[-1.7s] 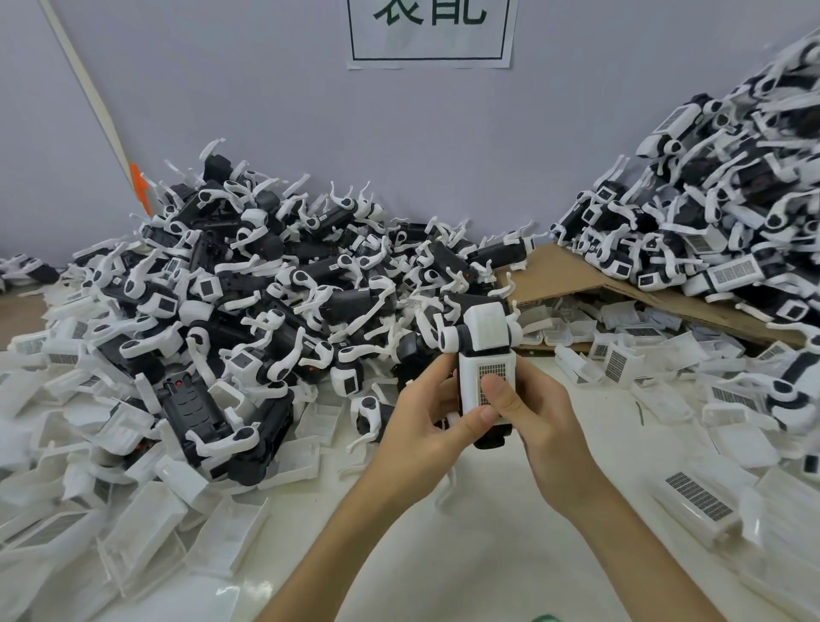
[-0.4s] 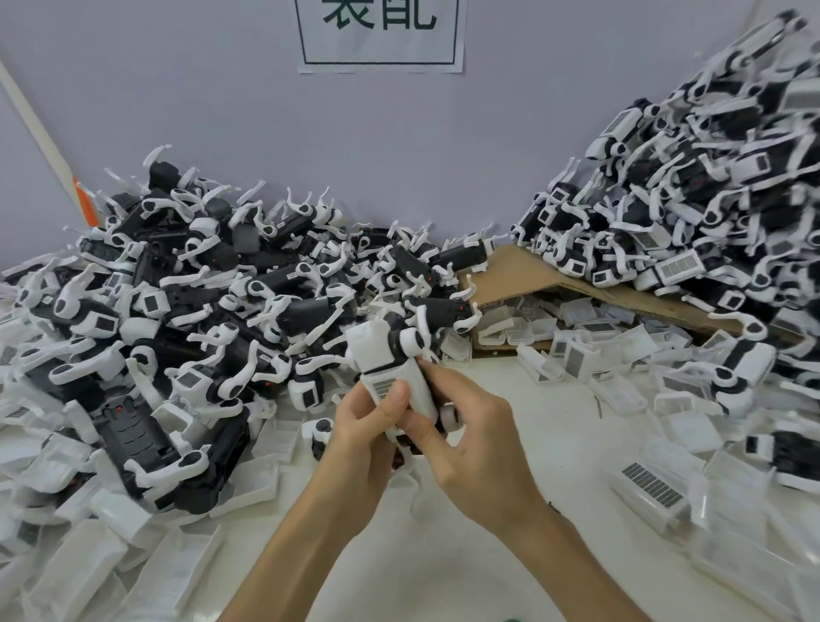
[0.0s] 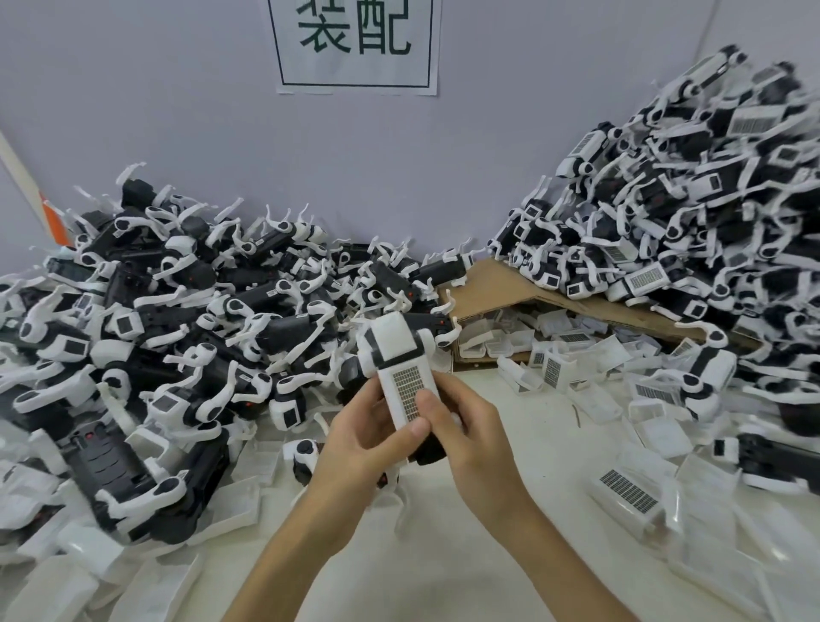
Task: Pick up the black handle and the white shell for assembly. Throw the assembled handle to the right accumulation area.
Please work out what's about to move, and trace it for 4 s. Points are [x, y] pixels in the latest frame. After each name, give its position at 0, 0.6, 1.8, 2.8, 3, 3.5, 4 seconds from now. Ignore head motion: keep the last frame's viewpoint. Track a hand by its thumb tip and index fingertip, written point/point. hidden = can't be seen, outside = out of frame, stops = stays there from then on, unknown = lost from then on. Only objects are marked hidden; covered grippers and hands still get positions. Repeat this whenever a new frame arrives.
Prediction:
black handle with white shell: [405, 385] [421, 401] [457, 454] hidden hidden hidden hidden
black handle with white legs: [307, 462] [307, 462] [307, 462] [361, 466] [358, 472] [347, 455] [407, 420]
left hand: [428, 414]/[428, 372] [438, 438]/[437, 398] [352, 408]/[365, 408] [358, 419]/[369, 408] [359, 421]/[367, 397] unknown
right hand: [418, 392]/[399, 378] [409, 395]/[407, 369] [480, 431]/[479, 413] [442, 421]/[419, 406] [427, 448]/[403, 434] [381, 477]/[361, 409] [435, 428]/[441, 376]

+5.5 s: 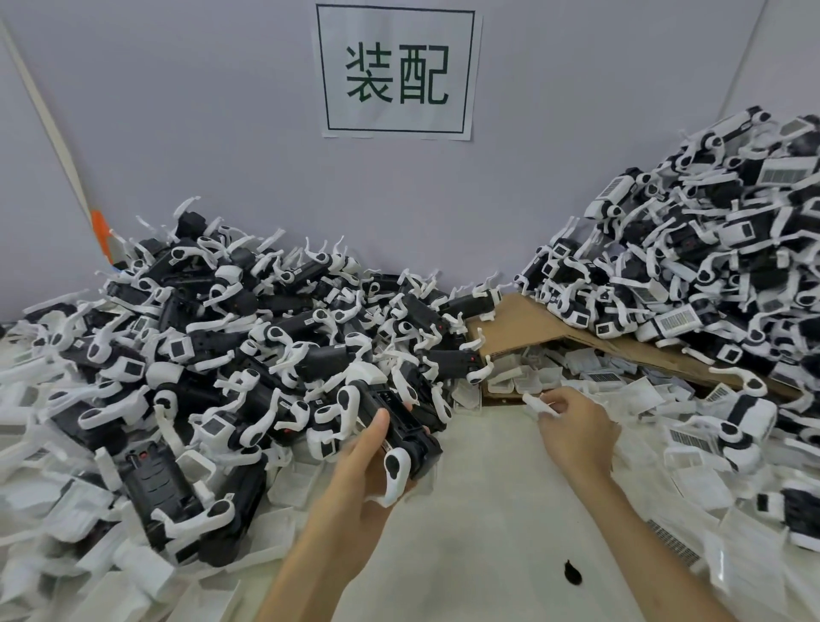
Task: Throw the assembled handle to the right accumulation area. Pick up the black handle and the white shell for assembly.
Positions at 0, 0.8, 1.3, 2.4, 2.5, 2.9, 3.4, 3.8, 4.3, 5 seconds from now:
black handle with white legs: [395, 430] [436, 446] [450, 462] [424, 433] [434, 435] [446, 439] [447, 440] [450, 441] [418, 436] [428, 429]
white shell with grid: [541, 405] [470, 447] [465, 447] [428, 415] [438, 418] [452, 424] [452, 425] [454, 427] [420, 436] [432, 435]
left hand: [392, 417]/[418, 407] [438, 425]/[450, 432] [441, 424]/[461, 438] [418, 422]/[443, 427] [427, 428]/[455, 441] [450, 431]/[470, 464] [450, 434]/[470, 448] [447, 432]/[472, 450] [412, 411]/[446, 415] [414, 416]/[448, 415]
right hand: [548, 416]/[537, 400] [454, 437]/[479, 395] [455, 428]/[467, 425] [420, 487]/[435, 406] [427, 471]/[443, 409] [437, 467]/[454, 408] [436, 465]/[454, 412] [448, 460]/[460, 406] [453, 469]/[425, 439] [442, 443]/[431, 419]

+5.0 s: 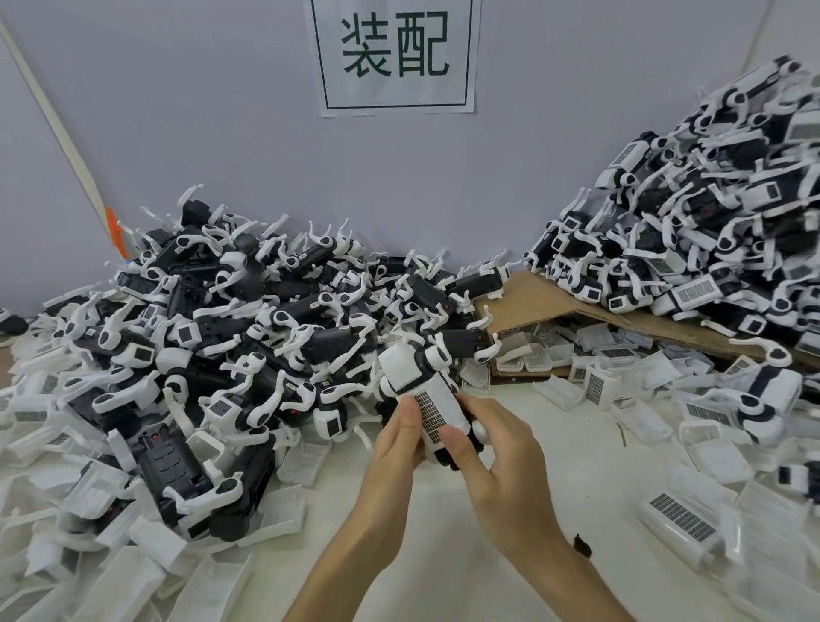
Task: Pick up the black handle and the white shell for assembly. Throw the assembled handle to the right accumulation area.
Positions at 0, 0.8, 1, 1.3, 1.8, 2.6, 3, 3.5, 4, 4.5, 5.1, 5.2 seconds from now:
black handle with white legs: [428, 403] [454, 429] [462, 426] [472, 433] [487, 460] outside hidden hidden hidden hidden hidden hidden
white shell with grid: [434, 410] [441, 442] [449, 438] [467, 444] [495, 455] hidden hidden hidden hidden hidden hidden hidden
black handle with white legs: hidden hidden hidden hidden [404, 423] [404, 423] [399, 425] [419, 436] [462, 422] [473, 439] [427, 432] [429, 431]
left hand: [415, 392]/[452, 391] [469, 443]/[447, 442] [470, 444]/[459, 427] [484, 449]/[459, 399] [376, 394]/[391, 383] [397, 424]/[408, 395] [410, 437]/[406, 409] [399, 416]/[410, 431] [383, 389]/[414, 392] [430, 409]/[487, 459] [405, 396]/[468, 427] [405, 396]/[469, 424]
right hand: [444, 418]/[434, 395] [452, 447]/[463, 399] [458, 434]/[470, 404] [483, 420]/[475, 389] [525, 476]/[511, 453] [558, 163]/[556, 140] [475, 453]/[458, 423] [450, 458]/[449, 421] [465, 420]/[460, 413] [513, 448]/[474, 438] [539, 406]/[562, 386] [546, 404]/[565, 387]

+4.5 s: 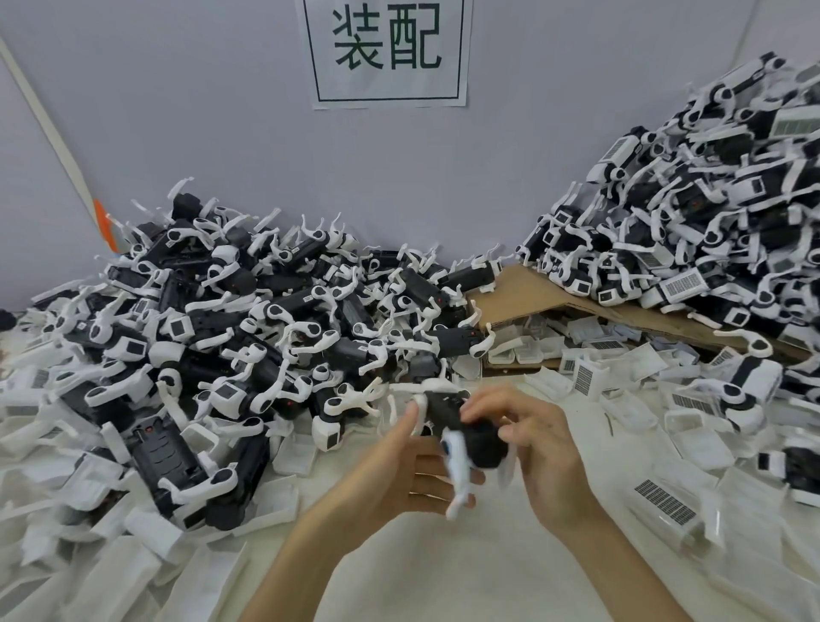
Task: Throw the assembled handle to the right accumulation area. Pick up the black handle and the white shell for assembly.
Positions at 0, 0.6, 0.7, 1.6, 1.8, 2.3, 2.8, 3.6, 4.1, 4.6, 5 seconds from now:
black handle with white legs: [464, 428] [419, 422] [421, 421] [419, 395] [422, 396] [442, 413] [440, 415] [423, 416] [417, 417] [435, 435] [467, 423]
white shell with grid: [548, 383] [545, 386] [545, 383] [490, 389] [494, 383] [458, 405] [450, 408] [427, 418] [421, 424] [435, 440] [464, 429]
left hand: [421, 399]/[477, 448] [397, 387]/[459, 417] [397, 387]/[460, 414] [415, 391]/[421, 407] [416, 400]/[424, 418] [436, 413]/[449, 404] [436, 407]/[447, 400] [426, 392]/[447, 395] [408, 387]/[437, 396] [431, 397]/[469, 433] [460, 428]/[472, 426]
right hand: [502, 437]/[464, 427] [529, 397]/[551, 377] [536, 395]/[555, 379] [484, 406]/[504, 366] [487, 405]/[507, 359] [461, 406]/[466, 387] [450, 410]/[459, 407] [432, 430]/[439, 404] [421, 432]/[414, 406] [462, 411]/[459, 405] [472, 398]/[459, 398]

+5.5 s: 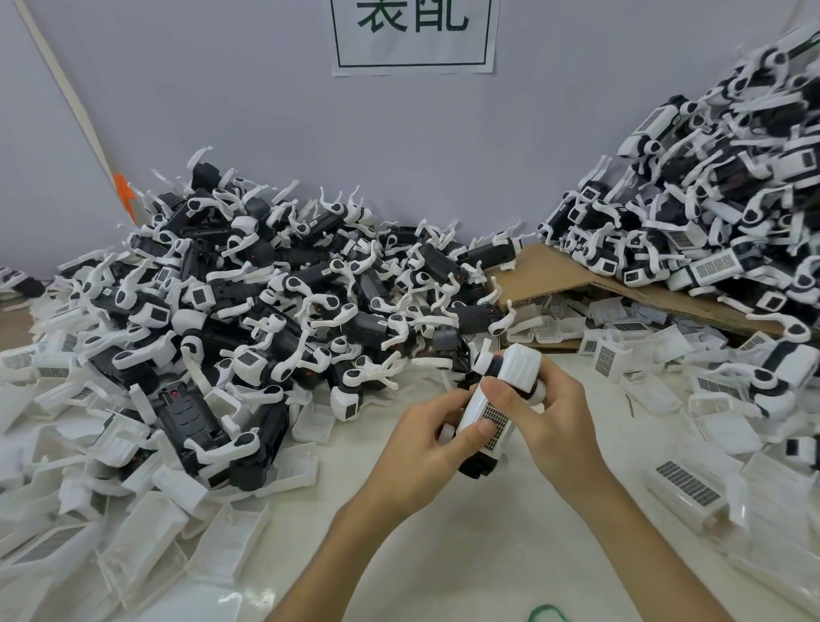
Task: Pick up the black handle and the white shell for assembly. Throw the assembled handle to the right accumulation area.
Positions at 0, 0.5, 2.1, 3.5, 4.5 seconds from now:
black handle with white legs: [495, 410] [493, 408] [466, 414] hidden hidden
white shell with grid: [488, 418] [488, 409] [467, 414] hidden hidden
black handle with white legs: [448, 349] [448, 349] [448, 349] [460, 413] [456, 395]
left hand: [489, 416]/[493, 415] [490, 414]/[497, 404] [430, 371]/[451, 382] [482, 461]/[453, 429] [396, 357]/[439, 376]
right hand: [485, 384]/[488, 363] [509, 364]/[511, 347] [491, 399]/[481, 358] [528, 347]/[513, 337] [467, 437]/[482, 358]

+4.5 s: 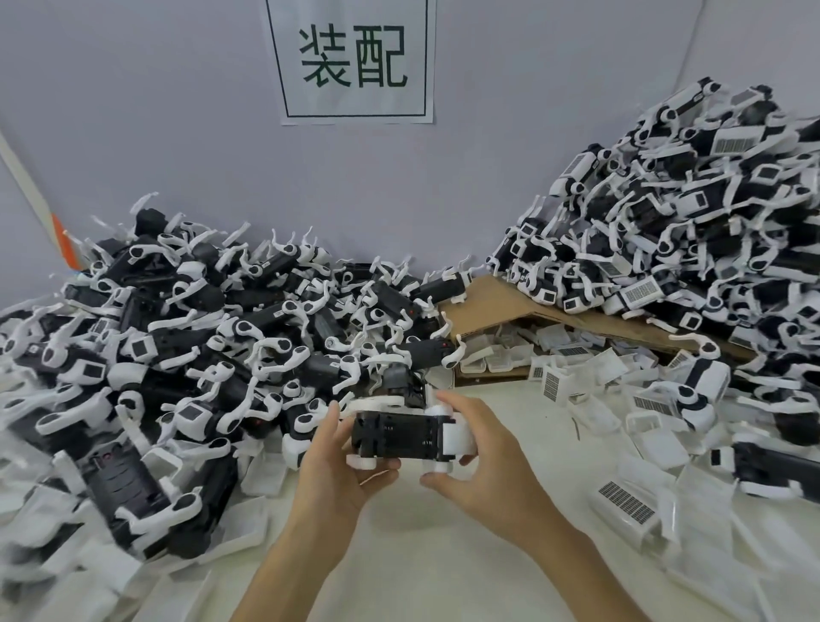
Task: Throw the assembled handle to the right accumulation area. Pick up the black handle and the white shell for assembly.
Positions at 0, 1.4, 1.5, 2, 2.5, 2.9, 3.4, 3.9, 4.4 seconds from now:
black handle with white legs: [405, 435] [445, 437] [444, 450] [447, 443] [424, 433] [409, 430] [402, 425] [395, 418] [415, 424]
white shell with grid: [556, 386] [556, 386] [556, 386] [556, 386] [556, 386] [551, 380] [498, 356] [451, 404] [441, 410]
left hand: [345, 401]/[389, 416] [403, 424]/[418, 426] [431, 456]/[438, 446] [437, 455]/[439, 439] [416, 431]/[441, 424] [415, 439]/[421, 430] [405, 434]/[415, 422] [398, 432]/[399, 405] [418, 440]/[414, 405]
right hand: [418, 476]/[428, 396] [451, 409]/[441, 399] [444, 416]/[430, 401] [446, 418]/[420, 392] [441, 429]/[429, 391] [529, 364]/[565, 351] [499, 364]/[520, 340] [454, 419]/[439, 396] [451, 419]/[435, 393]

